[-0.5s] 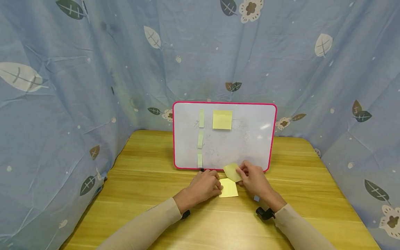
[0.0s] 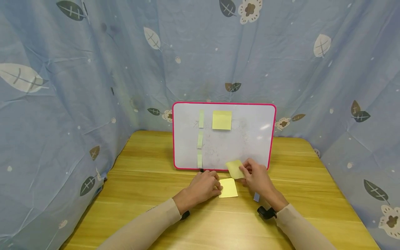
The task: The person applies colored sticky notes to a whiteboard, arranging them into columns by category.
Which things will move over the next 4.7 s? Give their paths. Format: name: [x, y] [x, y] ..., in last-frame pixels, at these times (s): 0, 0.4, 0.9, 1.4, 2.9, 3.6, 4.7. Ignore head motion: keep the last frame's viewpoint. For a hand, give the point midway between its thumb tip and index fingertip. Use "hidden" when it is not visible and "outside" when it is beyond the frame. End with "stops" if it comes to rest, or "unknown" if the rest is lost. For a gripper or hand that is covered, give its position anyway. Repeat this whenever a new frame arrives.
yellow square sticky note: [236, 169] [240, 163] [239, 157] [235, 150] [221, 140] stops
left hand: [219, 193] [220, 193] [219, 193] [220, 189] [208, 114] [210, 117] [211, 118]
right hand: [239, 169] [243, 165] [241, 161] [236, 157] [219, 146] stops

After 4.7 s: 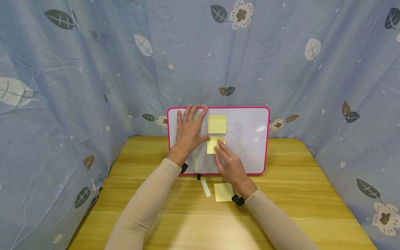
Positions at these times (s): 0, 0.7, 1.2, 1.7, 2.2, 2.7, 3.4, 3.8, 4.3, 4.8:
left hand: [207, 123] [208, 124] [208, 126] [207, 127] [207, 131] [210, 148] [218, 183] [218, 198] stops
right hand: [213, 152] [208, 153] [218, 153] [222, 153] [223, 159] [226, 168] [228, 183] [227, 191] [225, 198] [225, 198]

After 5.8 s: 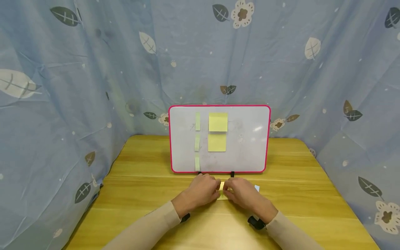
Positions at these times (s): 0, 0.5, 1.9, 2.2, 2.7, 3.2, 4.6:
yellow square sticky note: [223, 189] [223, 187] [232, 173] [233, 166] [231, 161] [224, 161] [218, 160]
left hand: [216, 193] [217, 190] [219, 194] [219, 194] [217, 191] [208, 173] [208, 166]
right hand: [223, 193] [225, 187] [236, 171] [236, 169] [234, 168] [224, 168] [218, 166]

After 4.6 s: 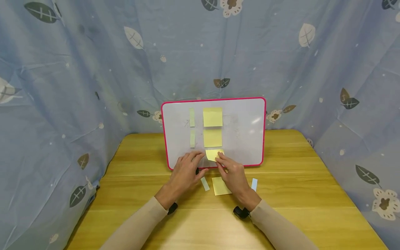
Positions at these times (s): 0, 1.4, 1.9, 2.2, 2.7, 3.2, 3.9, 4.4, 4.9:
right hand: [214, 162] [212, 164] [209, 165] [209, 166] [217, 166] [224, 165] [245, 173] [247, 190] [243, 188]

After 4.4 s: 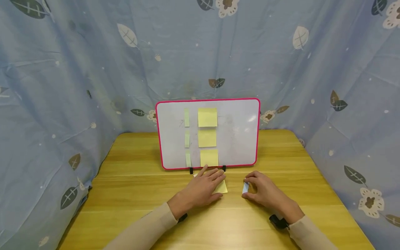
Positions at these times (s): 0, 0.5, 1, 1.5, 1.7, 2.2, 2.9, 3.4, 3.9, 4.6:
narrow blue sticky note pad: [246, 187] [241, 187] [234, 185] [233, 184] [231, 183] stops
right hand: [241, 189] [236, 187] [230, 186] [229, 186] [228, 186] [228, 188] [229, 187] [228, 189] [229, 191] [230, 185]

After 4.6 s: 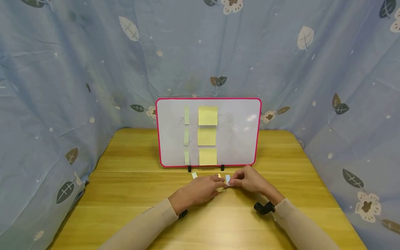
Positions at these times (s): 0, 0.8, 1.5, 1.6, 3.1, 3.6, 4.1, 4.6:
narrow blue sticky note: [227, 179] [229, 180] [228, 176] [228, 176] [233, 138] [232, 123] [229, 115] [229, 113]
left hand: [221, 191] [223, 191] [227, 194] [227, 194] [228, 191] [225, 155] [219, 108] [224, 102]
right hand: [228, 185] [228, 182] [227, 173] [227, 173] [236, 142] [232, 129] [229, 121] [228, 118]

